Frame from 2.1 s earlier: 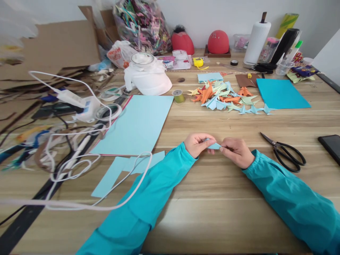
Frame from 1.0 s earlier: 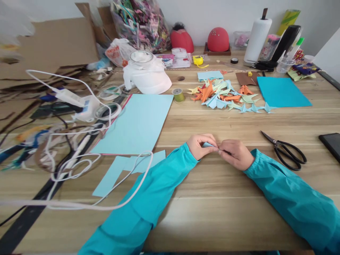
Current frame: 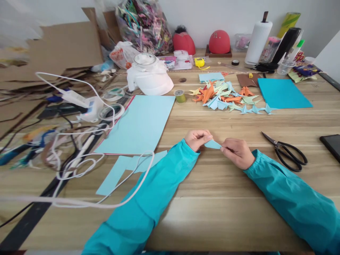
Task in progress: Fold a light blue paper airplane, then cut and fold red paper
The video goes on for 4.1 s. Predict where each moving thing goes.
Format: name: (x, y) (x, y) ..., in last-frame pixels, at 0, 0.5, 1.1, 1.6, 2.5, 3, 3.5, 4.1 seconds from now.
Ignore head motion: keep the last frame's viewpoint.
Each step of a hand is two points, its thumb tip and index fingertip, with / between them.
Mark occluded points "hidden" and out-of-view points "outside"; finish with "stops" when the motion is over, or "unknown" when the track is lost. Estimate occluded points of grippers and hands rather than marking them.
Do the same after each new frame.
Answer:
small folded light blue paper: (212, 145) (213, 141) (214, 139) (217, 136) (215, 137) (212, 138) (215, 143) (212, 140)
left hand: (213, 136)/(212, 143) (223, 149)/(218, 144) (220, 139)/(218, 135) (217, 134)/(217, 132) (219, 137)/(219, 132) (222, 142)/(219, 139) (218, 135)/(219, 143) (223, 146)/(221, 139)
right hand: (222, 149)/(222, 155) (222, 146)/(224, 154) (220, 144)/(224, 150) (222, 140)/(226, 147) (222, 140)/(226, 148) (221, 144)/(224, 150) (220, 146)/(219, 151) (221, 145)/(220, 151)

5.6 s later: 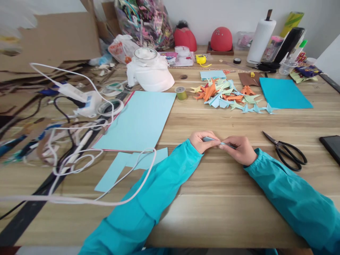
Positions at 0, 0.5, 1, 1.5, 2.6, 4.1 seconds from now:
small folded light blue paper: (212, 140) (216, 141) (221, 144) (220, 142) stops
right hand: (220, 147)/(218, 148) (223, 144)/(218, 146) (223, 144)/(220, 146) (222, 143)/(220, 144) stops

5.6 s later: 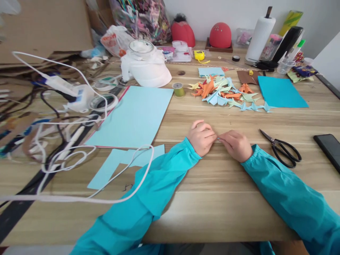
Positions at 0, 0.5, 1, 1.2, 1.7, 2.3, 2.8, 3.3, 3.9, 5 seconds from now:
small folded light blue paper: (218, 137) (217, 136) (218, 137) (220, 138) (218, 140) (217, 143) (218, 149) (224, 140) (228, 140) (228, 139)
left hand: (216, 137)/(217, 138) (217, 135)/(214, 136) (218, 137)/(217, 138) (220, 138)/(219, 140) (222, 143)/(221, 143) (208, 136)/(206, 139) (219, 145)/(222, 143) (221, 152)/(221, 141) (223, 152)/(224, 145) (224, 148)/(226, 146)
right hand: (220, 140)/(217, 139) (223, 137)/(219, 137) (221, 139)/(219, 137) (221, 139)/(219, 140) (223, 141)/(221, 139) (224, 149)/(229, 157) (228, 145)/(227, 144) (242, 132)/(235, 125) (226, 147)/(225, 143) (223, 152)/(224, 143)

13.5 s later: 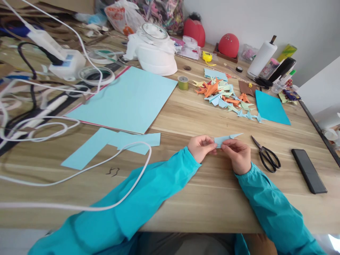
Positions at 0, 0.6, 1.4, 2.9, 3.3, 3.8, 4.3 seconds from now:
small folded light blue paper: (224, 140) (224, 140) (222, 140) (222, 140) (223, 139) (220, 142) (217, 144)
left hand: (223, 146)/(214, 145) (217, 145)/(209, 145) (221, 147)/(210, 145) (219, 147)/(209, 144) (221, 148)/(211, 146) (218, 146)/(221, 144) (221, 143)/(219, 135)

